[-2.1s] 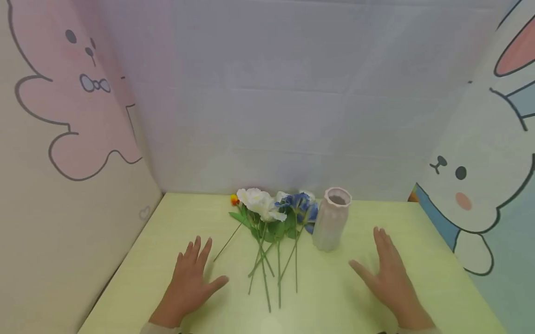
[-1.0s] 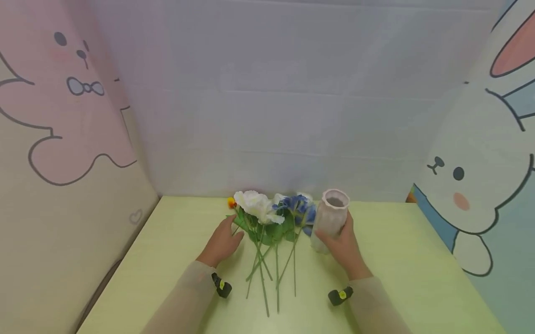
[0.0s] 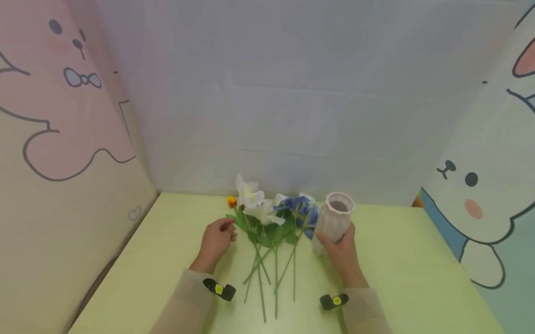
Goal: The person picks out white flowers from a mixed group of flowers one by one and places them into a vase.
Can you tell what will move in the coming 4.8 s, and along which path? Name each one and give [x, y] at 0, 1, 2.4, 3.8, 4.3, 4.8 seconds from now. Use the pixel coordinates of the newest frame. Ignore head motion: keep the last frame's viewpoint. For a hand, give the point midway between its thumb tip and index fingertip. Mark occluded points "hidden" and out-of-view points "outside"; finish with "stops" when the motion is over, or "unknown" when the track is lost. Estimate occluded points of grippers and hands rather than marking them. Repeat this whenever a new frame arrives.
white iris flower: [248, 199] [280, 203] [267, 149] [299, 168] [322, 165] [321, 165]
left hand: [233, 225] [269, 234] [296, 176] [321, 188] [327, 190] [329, 194]

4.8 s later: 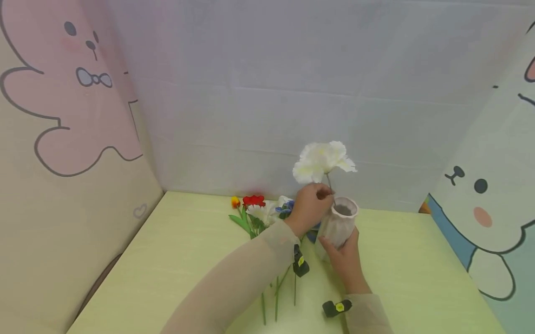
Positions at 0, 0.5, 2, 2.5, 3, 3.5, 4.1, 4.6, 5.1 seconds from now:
white iris flower: [325, 167] [340, 180] [350, 208] stops
white iris flower: [263, 214] [263, 214] [263, 214] [263, 214] [263, 214] [267, 215] [266, 216] [264, 211] [257, 204]
left hand: [332, 196] [334, 200] [257, 227] [253, 239] [259, 248] [255, 255] [254, 254] [255, 253] [257, 245]

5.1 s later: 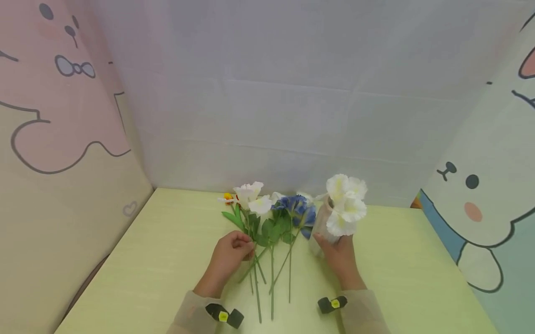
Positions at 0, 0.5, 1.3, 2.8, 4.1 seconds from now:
white iris flower: [252, 203] [232, 199] [235, 194] [266, 156] [254, 145]
left hand: [251, 243] [252, 236] [263, 228] [289, 182] [284, 166]

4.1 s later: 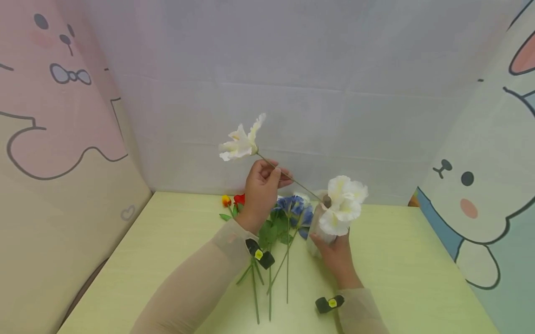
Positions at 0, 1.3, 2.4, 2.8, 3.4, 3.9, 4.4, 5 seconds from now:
white iris flower: [248, 147] [291, 166] [309, 159] [319, 161] [325, 171] [325, 178] [326, 177] [319, 182]
left hand: [278, 167] [313, 190] [319, 183] [324, 185] [325, 189] [324, 196] [327, 196] [319, 193]

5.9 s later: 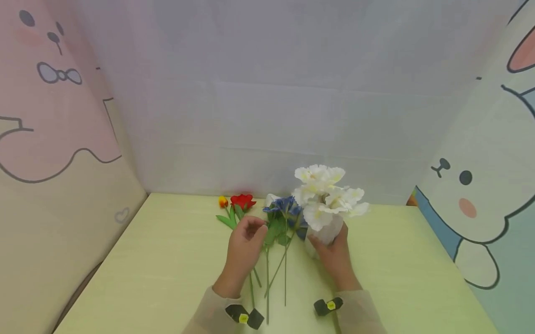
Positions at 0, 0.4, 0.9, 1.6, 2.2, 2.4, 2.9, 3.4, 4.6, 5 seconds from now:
white rose with leafy stem: [271, 233] [271, 233] [271, 233] [268, 233] [269, 233] [270, 233] [272, 232] [269, 227] [248, 215] [244, 209]
left hand: [265, 226] [269, 237] [267, 252] [266, 265] [267, 265] [268, 265] [270, 263] [271, 262] [263, 246] [262, 240]

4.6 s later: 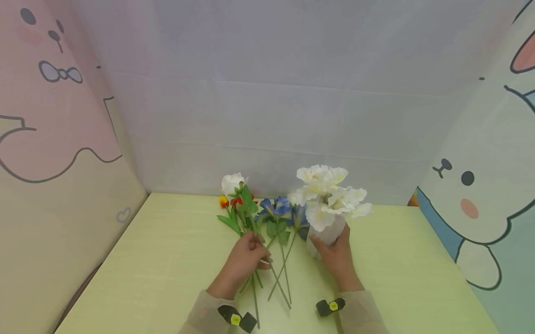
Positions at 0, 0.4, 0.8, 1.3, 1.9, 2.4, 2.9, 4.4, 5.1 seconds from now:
white rose with leafy stem: [250, 215] [247, 209] [244, 208] [238, 207] [228, 209] [219, 210] [212, 213] [222, 187] [227, 182]
left hand: [265, 246] [264, 240] [262, 239] [261, 237] [257, 231] [253, 229] [251, 226] [262, 195] [268, 190]

